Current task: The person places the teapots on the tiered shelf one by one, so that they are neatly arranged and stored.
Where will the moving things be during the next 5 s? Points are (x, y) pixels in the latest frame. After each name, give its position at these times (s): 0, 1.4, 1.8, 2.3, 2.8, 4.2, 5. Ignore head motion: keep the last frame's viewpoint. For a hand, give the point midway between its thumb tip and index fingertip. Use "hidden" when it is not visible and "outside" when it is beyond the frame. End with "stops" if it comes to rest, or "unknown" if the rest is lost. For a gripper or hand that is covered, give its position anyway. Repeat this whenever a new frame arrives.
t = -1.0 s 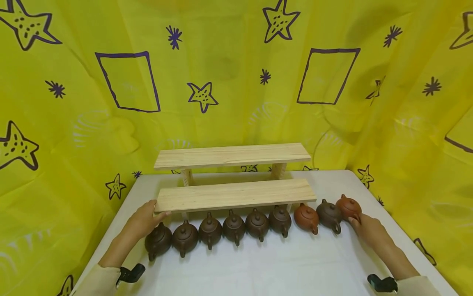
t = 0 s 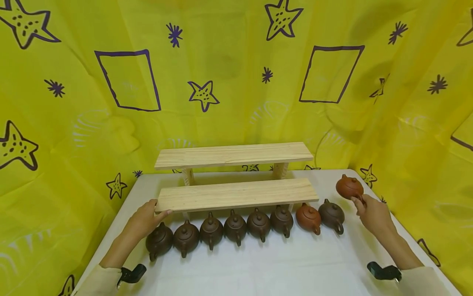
red clay teapot: (350, 188) (296, 146) stops
dark gray-brown clay teapot: (331, 215) (331, 215) (331, 215) (331, 215) (331, 214) (306, 185) (276, 149)
right hand: (361, 204) (306, 157) (316, 169) (340, 220) (340, 231) (318, 202) (287, 164)

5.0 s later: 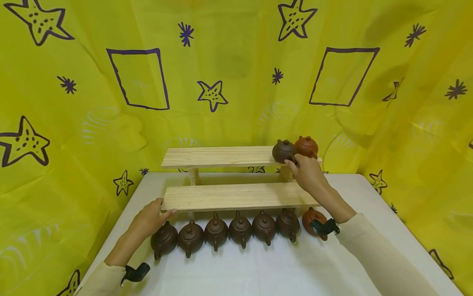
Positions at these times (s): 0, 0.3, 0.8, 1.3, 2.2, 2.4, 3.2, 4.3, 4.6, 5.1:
red clay teapot: (313, 220) (313, 220) (313, 220) (313, 220) (315, 221) (315, 221) (316, 222) (314, 216) (298, 199) (274, 163)
right hand: (295, 166) (293, 162) (292, 161) (291, 164) (325, 236) (324, 238) (326, 241) (326, 236) (310, 218) (284, 180)

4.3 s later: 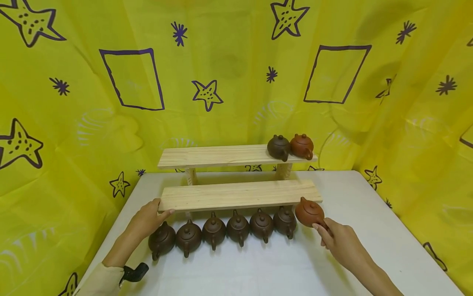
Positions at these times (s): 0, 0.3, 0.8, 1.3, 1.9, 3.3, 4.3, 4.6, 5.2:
red clay teapot: (310, 213) (293, 196) (269, 161) (256, 151) stops
dark brown clay teapot: (285, 221) (285, 221) (285, 221) (285, 221) (285, 221) (284, 220) (286, 224) (286, 228) (266, 192)
right hand: (322, 232) (306, 215) (279, 178) (264, 165) (262, 160) (294, 238) (295, 243) (296, 248) (277, 211)

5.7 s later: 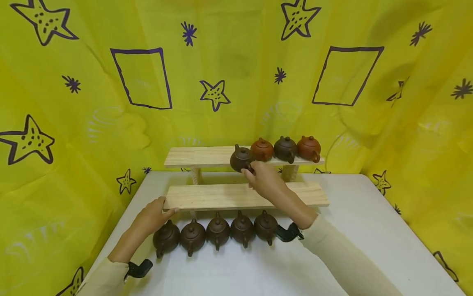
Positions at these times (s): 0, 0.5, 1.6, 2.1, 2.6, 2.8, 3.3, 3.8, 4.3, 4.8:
dark brown clay teapot: (242, 160) (239, 150) stops
dark brown clay teapot: (265, 226) (265, 226) (265, 226) (265, 226) (266, 226) (266, 226) (267, 230) (259, 212) (231, 177) (218, 158)
right hand: (250, 176) (242, 160) (255, 184) (274, 238) (275, 246) (274, 246) (276, 249) (268, 232) (239, 195) (222, 173)

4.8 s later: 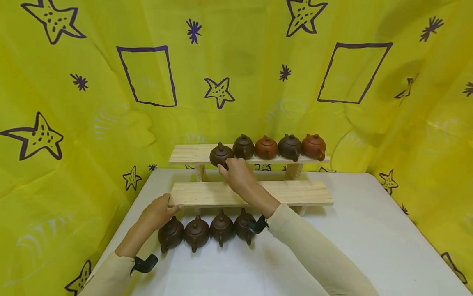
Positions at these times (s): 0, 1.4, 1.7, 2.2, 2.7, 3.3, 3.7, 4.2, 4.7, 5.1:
dark brown clay teapot: (244, 226) (244, 226) (245, 226) (249, 228) (286, 207) (317, 187) stops
right hand: (226, 171) (247, 240) (256, 245) (261, 246) (298, 226) (326, 203) (326, 203) (313, 218) (232, 252) (237, 250)

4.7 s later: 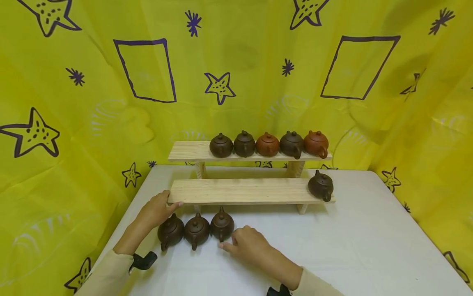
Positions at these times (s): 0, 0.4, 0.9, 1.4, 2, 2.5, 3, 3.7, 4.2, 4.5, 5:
dark brown clay teapot: (222, 225) (223, 227) (224, 229) (242, 220) (291, 184) (296, 186) stops
right hand: (233, 251) (238, 248) (236, 244) (256, 237) (298, 201) (302, 201) (303, 208) (231, 252) (199, 253) (213, 249) (213, 244)

